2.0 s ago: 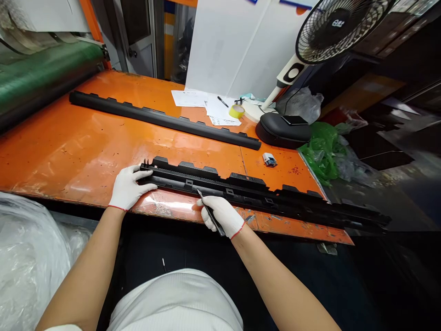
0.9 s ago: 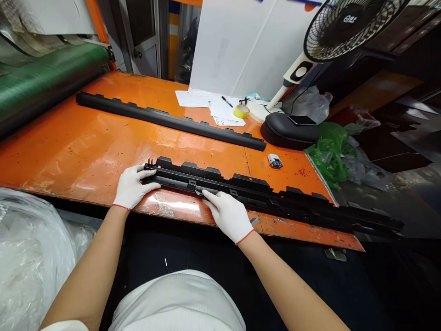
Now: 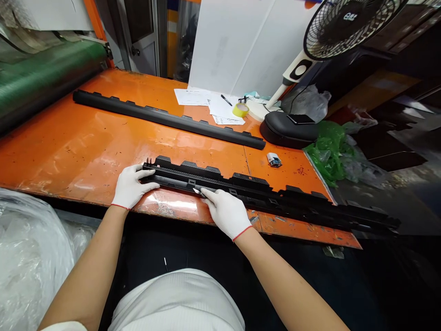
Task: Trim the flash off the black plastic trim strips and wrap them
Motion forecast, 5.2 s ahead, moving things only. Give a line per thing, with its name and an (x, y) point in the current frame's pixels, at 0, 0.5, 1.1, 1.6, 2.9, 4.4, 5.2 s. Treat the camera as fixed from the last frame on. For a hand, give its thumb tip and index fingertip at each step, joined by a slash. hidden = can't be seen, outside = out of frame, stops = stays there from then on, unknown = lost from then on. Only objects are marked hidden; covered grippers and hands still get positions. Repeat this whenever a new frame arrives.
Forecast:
long black plastic trim strip: (262, 197) (264, 197) (263, 197) (262, 195) (259, 198) (226, 204) (225, 203)
black trimming knife: (206, 198) (207, 198) (208, 197) (208, 195) hidden (153, 203) (154, 201)
left hand: (161, 182)/(156, 172) (161, 182)/(156, 173) (161, 182)/(155, 173) (160, 182)/(156, 172) (154, 183)/(153, 173) (142, 187)/(145, 177) (144, 188)/(145, 176)

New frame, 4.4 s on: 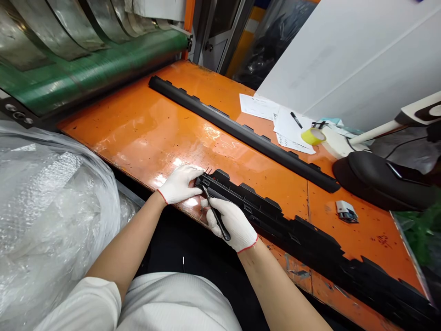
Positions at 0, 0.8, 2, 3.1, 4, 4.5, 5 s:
long black plastic trim strip: (320, 262) (321, 261) (321, 261) (321, 261) (321, 246) (307, 231) (209, 173)
black trimming knife: (216, 215) (215, 213) (216, 210) (216, 209) (288, 291) outside outside
left hand: (200, 190)/(205, 181) (201, 191)/(205, 179) (201, 191)/(205, 178) (199, 191)/(205, 179) (206, 174)/(205, 175) (293, 230)/(288, 228) (281, 208)/(274, 181)
right hand: (207, 197)/(203, 205) (205, 196)/(201, 202) (205, 195)/(203, 203) (203, 192)/(200, 202) (282, 272)/(264, 276) outside/(270, 324) outside/(324, 328)

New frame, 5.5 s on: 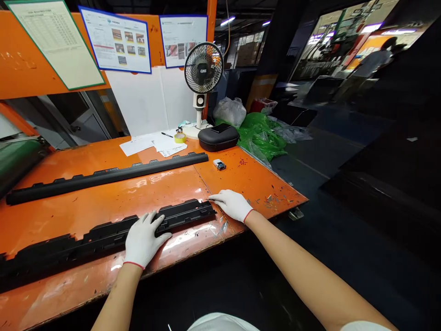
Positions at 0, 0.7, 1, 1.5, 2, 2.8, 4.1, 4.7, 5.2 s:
long black plastic trim strip: (96, 244) (116, 242) (134, 236) (134, 236) (134, 236) (134, 236) (134, 236) (98, 246) (98, 242)
long black plastic trim strip: (117, 175) (117, 175) (127, 173) (124, 185) (125, 188) (128, 194) (126, 196) (111, 204) (111, 204)
black trimming knife: (212, 200) (243, 187) (245, 184) (244, 185) (243, 186) (237, 189) (230, 194) (247, 196) (247, 196)
left hand: (166, 231)/(162, 217) (186, 231)/(182, 217) (172, 169)/(167, 157) (163, 177)/(161, 170) unknown
right hand: (215, 199)/(209, 198) (243, 187)/(239, 184) (248, 182)/(246, 182) unknown

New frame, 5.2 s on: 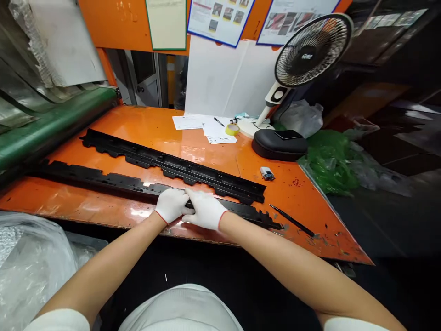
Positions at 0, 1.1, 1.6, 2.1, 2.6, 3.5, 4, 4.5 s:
long black plastic trim strip: (141, 188) (193, 206) (183, 200) (166, 206) (171, 209) stops
long black plastic trim strip: (167, 165) (167, 165) (167, 165) (164, 163) (176, 192) (173, 193) (192, 197) (163, 168)
left hand: (192, 207)/(186, 201) (163, 193)/(156, 183) (109, 163)/(91, 150) (189, 184)/(198, 160) (201, 194)/(206, 192) (198, 201)/(209, 200) (136, 176)/(137, 171) (145, 156)/(141, 151)

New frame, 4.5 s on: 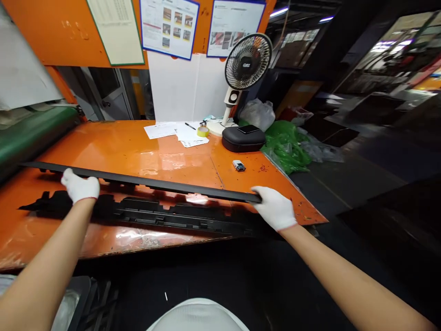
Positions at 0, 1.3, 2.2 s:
long black plastic trim strip: (141, 212) (146, 204) (135, 204)
long black plastic trim strip: (134, 181) (144, 170) (144, 170)
small self-inking stamp: (238, 165) (215, 172) (229, 192)
left hand: (118, 173)/(113, 169) (182, 225)/(185, 204) (178, 218)/(176, 210)
right hand: (252, 197)/(249, 192) (211, 164)/(211, 166) (229, 189)/(225, 193)

